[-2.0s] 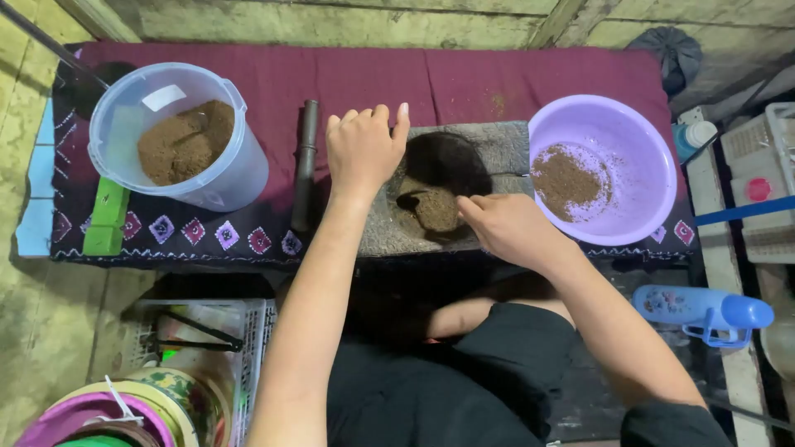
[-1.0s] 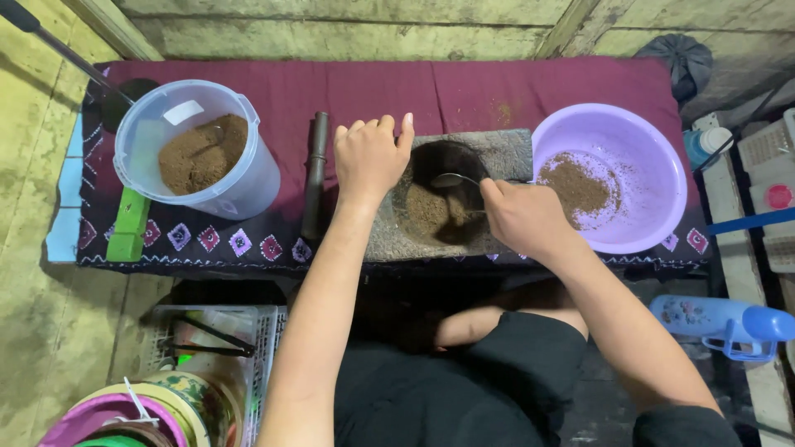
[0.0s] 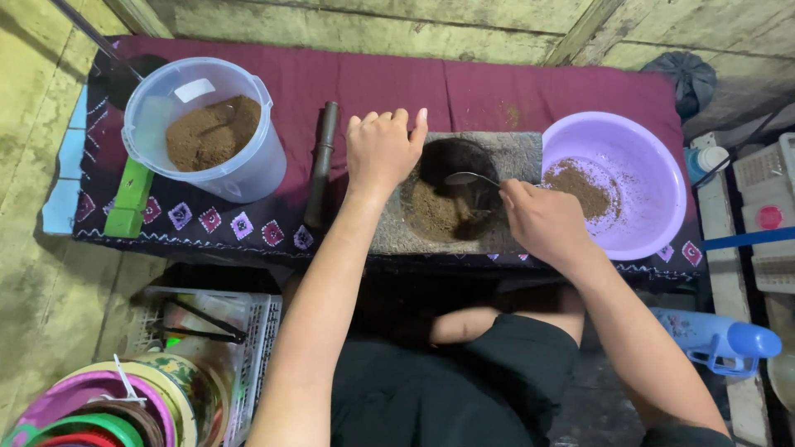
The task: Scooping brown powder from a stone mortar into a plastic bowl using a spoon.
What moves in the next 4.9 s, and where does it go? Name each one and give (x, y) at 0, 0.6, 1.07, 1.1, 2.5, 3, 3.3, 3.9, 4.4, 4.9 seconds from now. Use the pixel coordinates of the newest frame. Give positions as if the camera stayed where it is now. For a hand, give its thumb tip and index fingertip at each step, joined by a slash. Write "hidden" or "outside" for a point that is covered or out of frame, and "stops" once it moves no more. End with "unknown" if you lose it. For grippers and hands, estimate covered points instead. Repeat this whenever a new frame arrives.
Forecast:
metal spoon: (492, 181) (467, 194) (467, 197) (468, 200) (491, 201) (473, 219) (466, 221) (498, 195) (631, 171) (558, 152)
right hand: (508, 199)/(511, 199) (489, 219)/(492, 221) (488, 210)/(485, 207) (486, 214)/(482, 210) (520, 203)/(506, 200) (490, 212)/(488, 214) (486, 203)/(479, 211) (528, 188)/(520, 199) (653, 176)/(648, 179) (584, 169)/(590, 175)

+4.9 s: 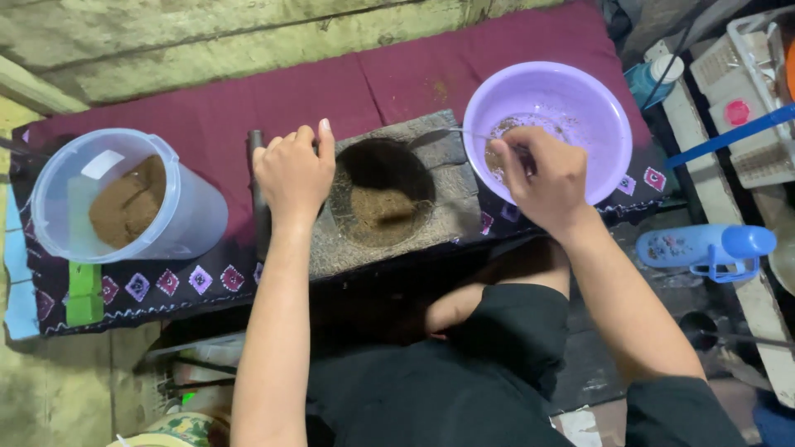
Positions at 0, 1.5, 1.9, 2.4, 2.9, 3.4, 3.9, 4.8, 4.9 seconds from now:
metal spoon: (463, 132) (398, 210) (398, 216) (370, 191) (384, 172) (372, 193) (382, 182) (393, 184) (392, 180)
right hand: (494, 142)/(501, 146) (394, 202)/(391, 222) (394, 202)/(399, 222) (366, 189)/(360, 190) (377, 167)/(375, 171) (375, 192)/(368, 189) (393, 174)/(384, 180) (400, 172)/(391, 184) (391, 166)/(389, 179)

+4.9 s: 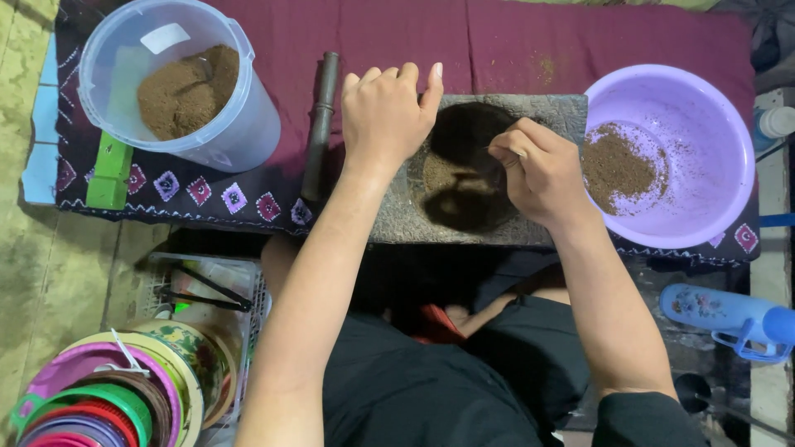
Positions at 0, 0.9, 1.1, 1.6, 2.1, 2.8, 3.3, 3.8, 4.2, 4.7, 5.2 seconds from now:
metal spoon: (499, 156) (485, 153) (476, 156) (480, 165) (486, 159) (475, 148) (482, 148) (490, 150) (491, 153) (468, 144) (478, 185)
right hand: (504, 139)/(498, 154) (490, 144)/(485, 148) (478, 161)/(473, 157) (496, 158)/(479, 161) (509, 152)/(487, 153) (495, 151)/(472, 149) (484, 140)/(477, 145) (495, 150)/(492, 144) (526, 189)/(516, 150) (501, 174)/(479, 138) (526, 191)/(490, 179)

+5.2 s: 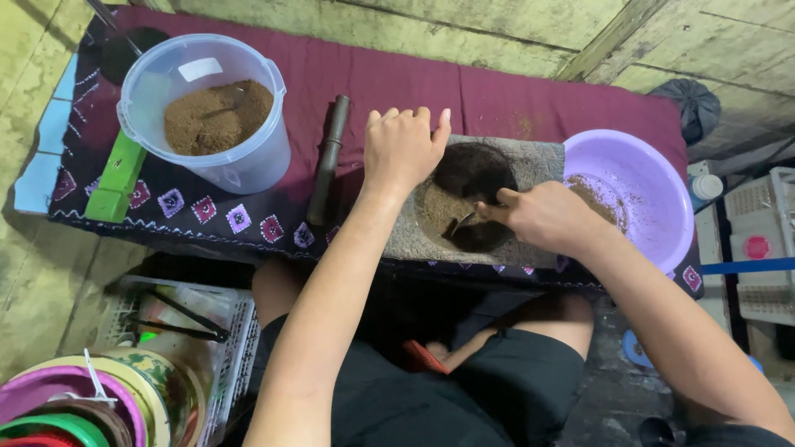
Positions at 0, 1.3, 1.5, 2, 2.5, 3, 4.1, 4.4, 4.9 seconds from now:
metal spoon: (477, 215) (501, 202) (501, 206) (500, 211) (476, 228) (471, 231) (656, 182) (546, 169) (473, 182)
right hand: (519, 221)/(487, 210) (525, 221)/(507, 194) (523, 225)/(513, 207) (526, 224)/(535, 224) (490, 228)/(504, 236) (485, 231)/(484, 230) (668, 206)/(653, 180) (576, 201)/(555, 170) (493, 200)/(480, 181)

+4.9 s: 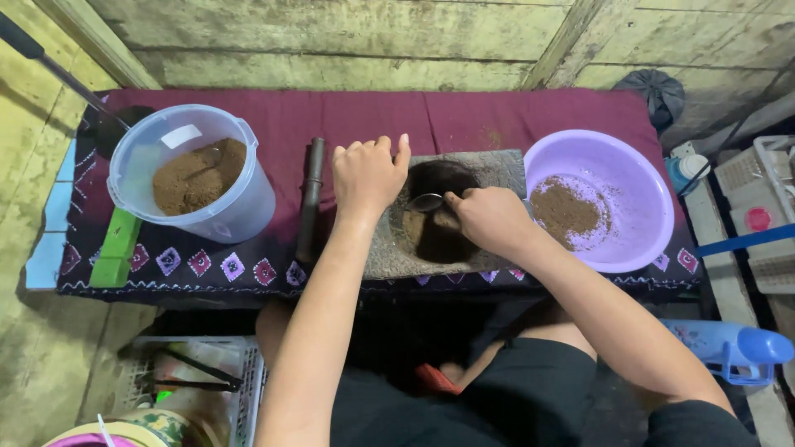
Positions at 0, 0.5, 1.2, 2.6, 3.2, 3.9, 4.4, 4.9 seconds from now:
metal spoon: (446, 199) (434, 197) (460, 200) (447, 197) (438, 224) (448, 215) (452, 246) (468, 244)
right hand: (467, 213)/(453, 197) (464, 211)/(445, 200) (484, 219)/(474, 206) (479, 223)/(455, 199) (475, 227)/(450, 222) (475, 229)/(454, 216) (473, 250)/(480, 257) (492, 253)/(493, 250)

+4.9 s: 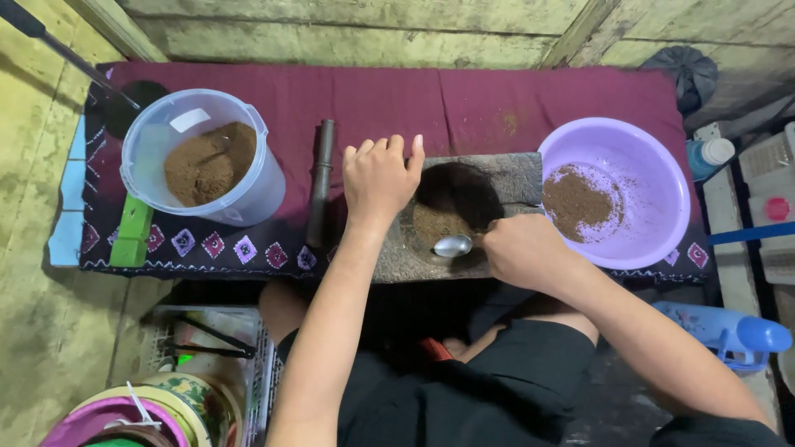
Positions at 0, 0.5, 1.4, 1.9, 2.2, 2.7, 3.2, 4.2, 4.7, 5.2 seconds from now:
metal spoon: (477, 242) (481, 204) (480, 203) (487, 231) (493, 228) (492, 232) (483, 235) (475, 238) (458, 240) (549, 211)
right hand: (500, 253)/(501, 249) (498, 212)/(497, 203) (493, 213)/(486, 208) (497, 234)/(491, 236) (501, 227)/(497, 231) (499, 229)/(498, 233) (489, 236)/(489, 241) (475, 237)/(474, 240) (463, 242)/(459, 243) (564, 212)/(554, 217)

